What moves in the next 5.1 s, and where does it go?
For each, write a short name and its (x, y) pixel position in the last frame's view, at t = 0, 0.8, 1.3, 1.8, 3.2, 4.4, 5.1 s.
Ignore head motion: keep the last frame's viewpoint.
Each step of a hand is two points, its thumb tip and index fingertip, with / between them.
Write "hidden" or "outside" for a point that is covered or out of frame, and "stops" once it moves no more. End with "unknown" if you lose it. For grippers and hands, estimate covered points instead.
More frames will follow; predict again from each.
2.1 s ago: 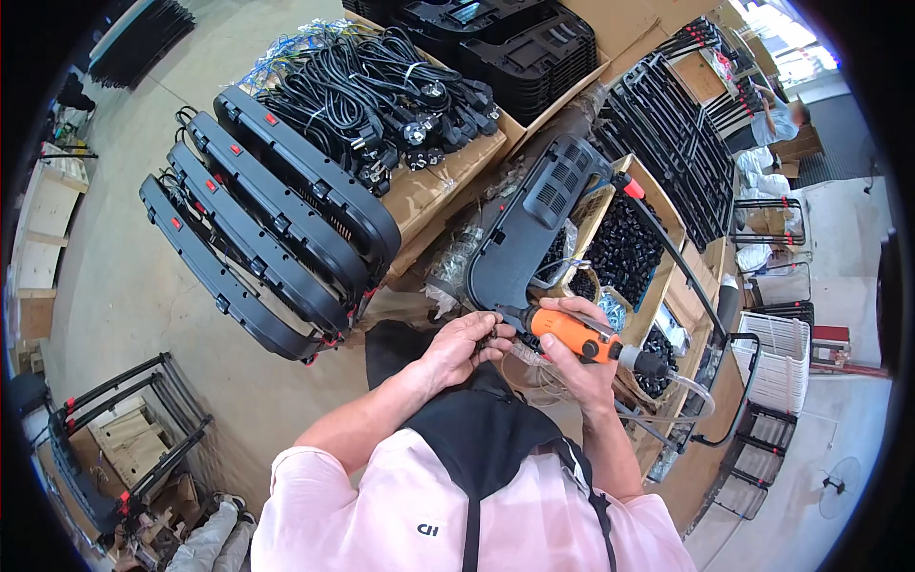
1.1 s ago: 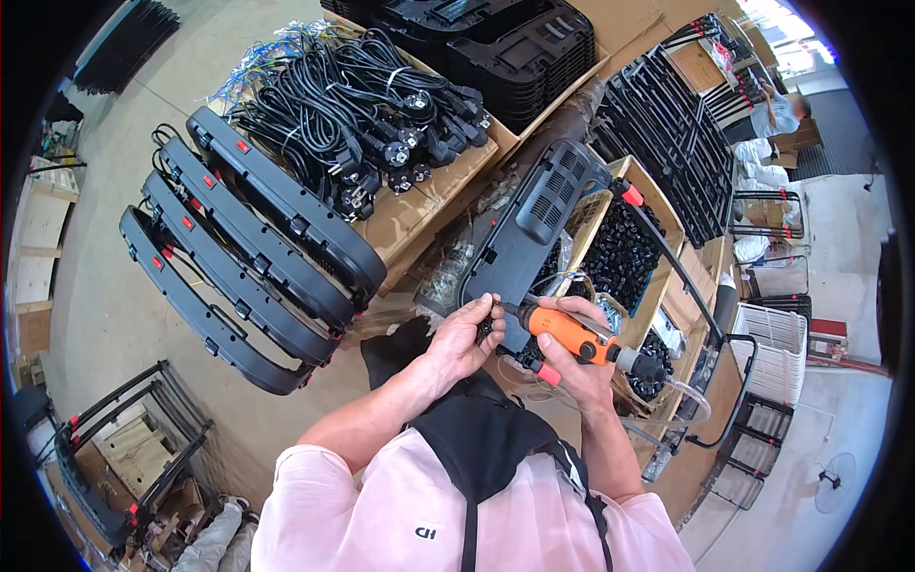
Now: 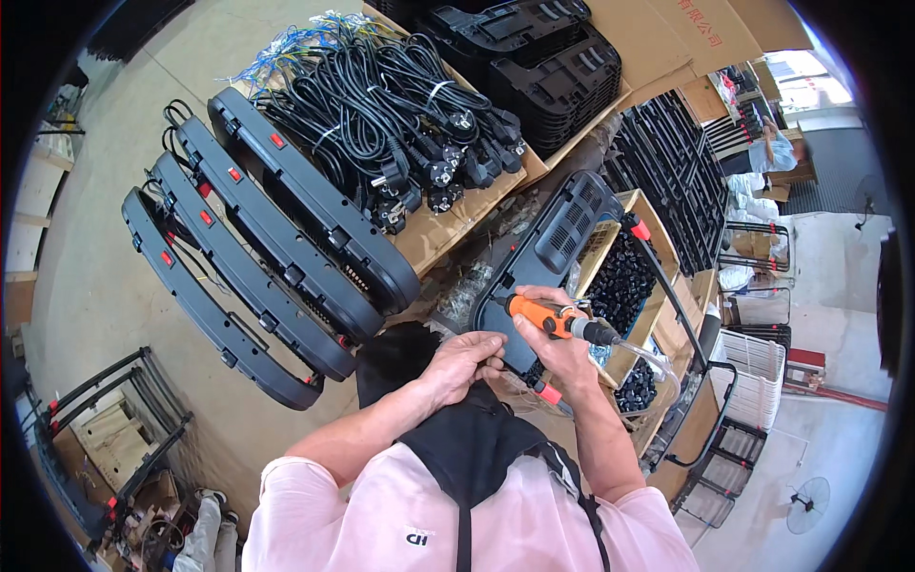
orange pneumatic screwdriver: (548, 317) (659, 324) (701, 269) (678, 223) (688, 219) (653, 181) (655, 184)
handful of small black screws: hidden (563, 311) (597, 298) hidden (609, 230) (615, 260) (604, 282)
left hand: (496, 338)/(505, 343) (571, 280)/(581, 287) (596, 277)/(606, 285) (612, 259)/(614, 262) (604, 205)/(613, 211) (611, 237)/(621, 246) (607, 259)/(615, 266)
right hand: (520, 319)/(529, 295) (641, 324)/(657, 296) (686, 261)/(696, 245) (665, 218)/(671, 205) (674, 213)/(678, 198) (634, 182)/(639, 172) (638, 181)/(643, 166)

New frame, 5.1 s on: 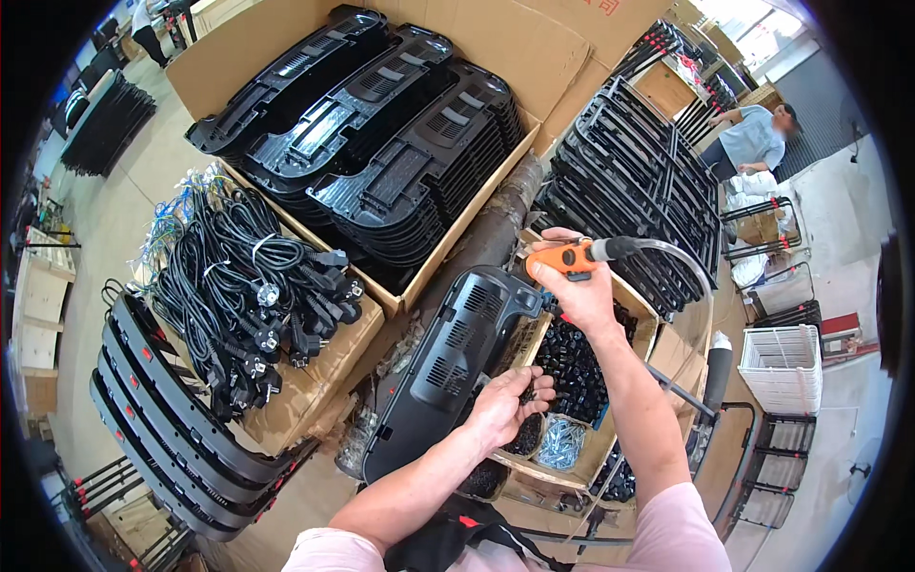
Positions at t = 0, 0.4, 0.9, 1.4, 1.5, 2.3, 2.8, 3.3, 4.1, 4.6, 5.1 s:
orange pneumatic screwdriver: (563, 259) (588, 293) (594, 313) (582, 321) (579, 324) (577, 328) (528, 286) (499, 273) (523, 274) (662, 431) (659, 476)
handful of small black screws: (526, 395) (511, 381) (489, 355) (479, 350) (478, 352) (482, 347) (502, 380) (482, 386) (440, 439) hidden hidden
left hand: (525, 366)/(540, 370) (509, 354)/(524, 353) (486, 327)/(498, 323) (471, 318)/(486, 317) (471, 318)/(485, 321) (469, 311)/(487, 318) (492, 350)/(516, 352) (476, 358)/(498, 363) (435, 415)/(454, 420) (488, 461)/(493, 465) (535, 453)/(527, 447)
right hand: (533, 266)/(543, 237) (558, 298)/(571, 261) (563, 322)/(577, 277) (551, 332)/(565, 284) (549, 334)/(564, 288) (548, 336)/(563, 292) (501, 293)/(516, 256) (473, 285)/(485, 257) (485, 286)/(507, 244) (643, 429)/(659, 398) (652, 473)/(662, 455)

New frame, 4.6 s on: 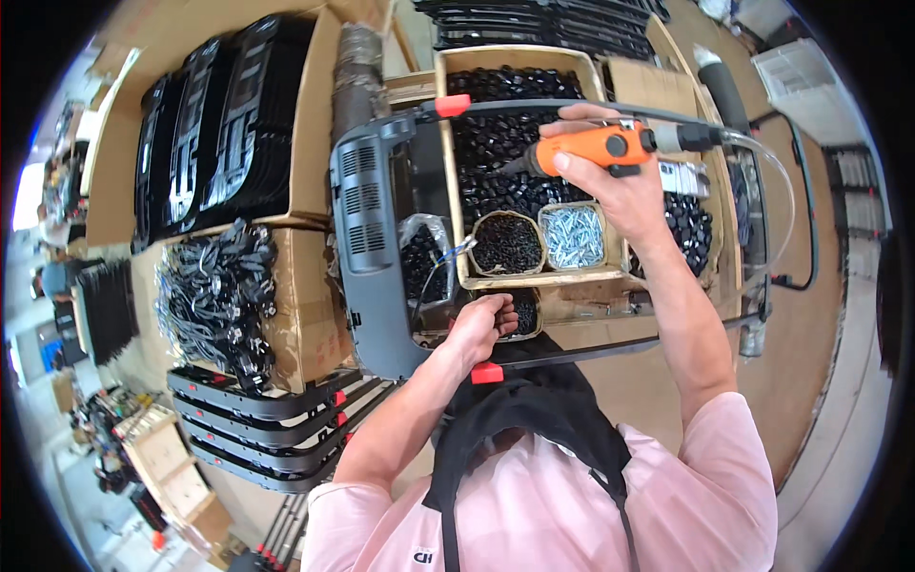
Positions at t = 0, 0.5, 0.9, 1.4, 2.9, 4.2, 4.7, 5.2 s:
orange pneumatic screwdriver: (596, 149) (689, 226) (674, 238) (610, 179) (582, 182) stops
handful of black plastic caps: hidden hidden hidden hidden (506, 239) (484, 321) (426, 344) (413, 339)
left hand: (501, 294)/(511, 296) (538, 261)/(533, 260) (507, 180)/(491, 160) (491, 174)/(480, 168) (497, 221)/(503, 221) (477, 302)/(490, 303) (409, 327)/(424, 323) (378, 360)/(397, 352)
right hand: (561, 160)/(568, 115) (676, 223)/(682, 196) (660, 236)/(666, 209) (588, 180)/(598, 161) (569, 237)/(563, 231) (488, 300)/(484, 292) (413, 323)/(401, 307) (365, 315)/(352, 302)

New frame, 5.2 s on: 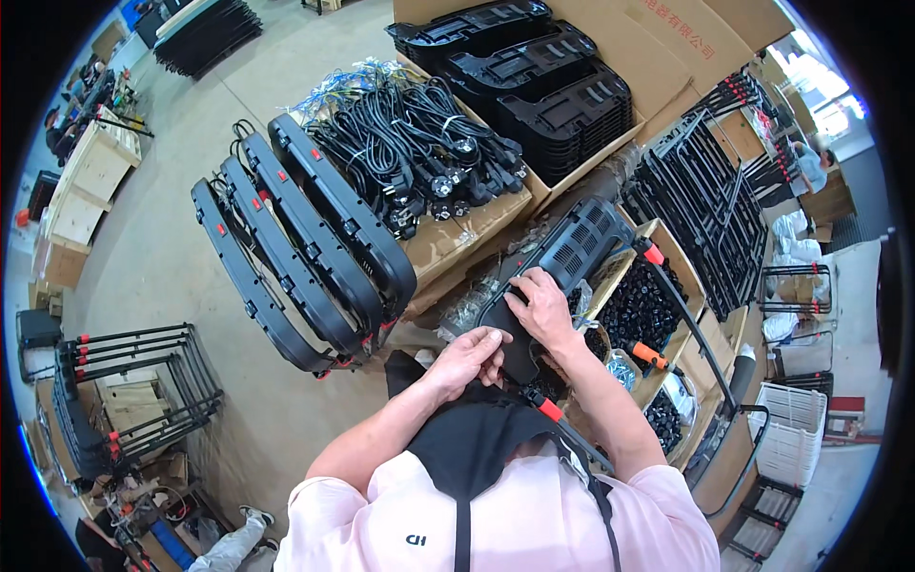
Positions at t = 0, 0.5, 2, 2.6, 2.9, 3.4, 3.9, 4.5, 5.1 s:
orange pneumatic screwdriver: (648, 355) (648, 355) (648, 355) (648, 355) (648, 355) (648, 355) (648, 355) (641, 353) (629, 323)
left hand: (496, 333)/(508, 341) (516, 324)/(526, 324) (505, 341)/(518, 345) (536, 348)/(544, 354) (553, 348)/(559, 354) (580, 357)/(583, 365) (582, 326)/(584, 334) (593, 340)/(600, 349) (595, 348)/(598, 354)
right hand: (512, 297)/(515, 280) (552, 315)/(546, 311) (572, 221)/(575, 210) (577, 223)/(585, 212) (609, 327)/(609, 322) (577, 354)/(570, 342) (592, 353)/(590, 345) (632, 357)/(630, 355) (615, 317)/(631, 312)

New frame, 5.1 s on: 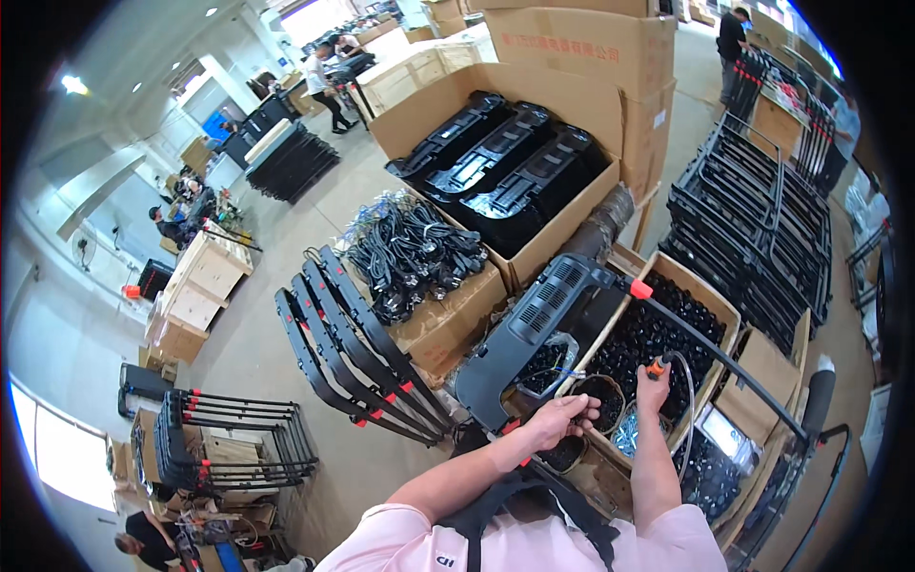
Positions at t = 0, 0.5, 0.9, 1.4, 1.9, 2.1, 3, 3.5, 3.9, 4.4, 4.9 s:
orange pneumatic screwdriver: (656, 370) (681, 387) (661, 361) (647, 335) (613, 285) (596, 265) (569, 249) (566, 247) (577, 260) (576, 274) (572, 272)
handful of small black screws: (580, 419) (591, 404) (591, 365) (584, 344) (573, 323) (570, 336) (558, 336) (552, 336) (549, 324) (547, 321) (554, 334)
left hand: (584, 397)/(595, 404) (598, 384)/(604, 388) (597, 342)/(607, 350) (588, 321)/(599, 325) (572, 301)/(586, 307) (570, 317)/(581, 318) (560, 318)/(571, 323) (551, 311)/(561, 318) (542, 302)/(554, 305) (541, 298)/(552, 301) (547, 313)/(561, 316)
right hand: (640, 367)/(662, 358) (664, 383)/(681, 369) (645, 355)/(669, 337) (625, 328)/(649, 313) (591, 282)/(614, 264) (575, 265)/(596, 249) (550, 256)/(565, 238) (549, 258)/(559, 241) (552, 264)/(570, 243) (551, 278)/(572, 257) (549, 274)/(569, 255)

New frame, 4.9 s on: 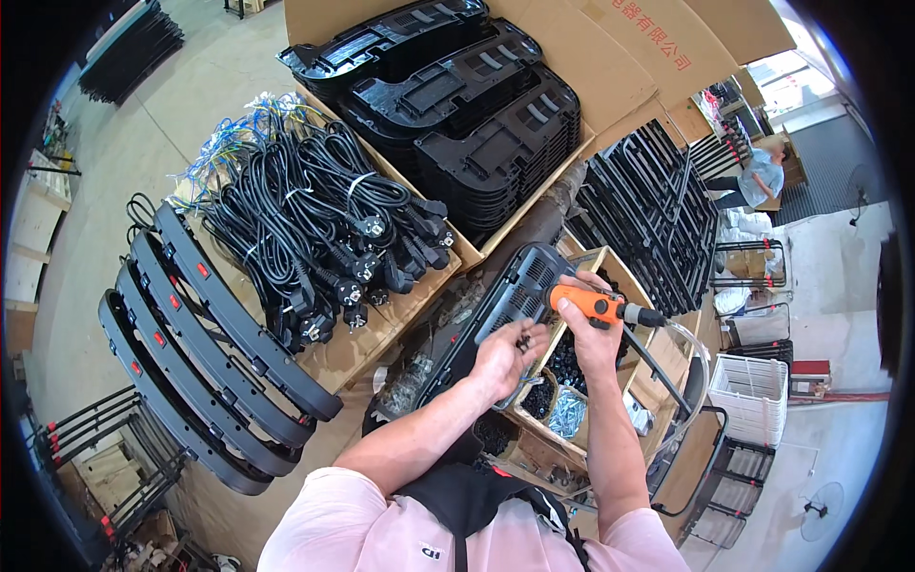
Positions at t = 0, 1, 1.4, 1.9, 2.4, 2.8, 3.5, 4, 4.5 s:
orange pneumatic screwdriver: (588, 305) (564, 278) (569, 394) (567, 400) (531, 383) (519, 379) (502, 379) (532, 414) (518, 413)
handful of small black screws: (522, 345) (490, 376) (475, 391) (477, 395) hidden hidden hidden (450, 408) (454, 409)
left hand: (512, 317)/(529, 323) (489, 373)/(504, 380) (463, 361)/(480, 366) (468, 370)/(485, 367) (475, 390)/(490, 386) (477, 394)/(490, 396) (449, 386)/(466, 385) (439, 383)/(456, 384) (443, 386)/(461, 379)
right hand: (562, 303)/(578, 275) (538, 284)/(551, 256) (544, 402)/(558, 362) (541, 409)/(556, 369) (504, 391)/(516, 353) (491, 388)/(502, 350) (478, 391)/(483, 354) (505, 424)/(517, 384) (490, 420)/(501, 383)

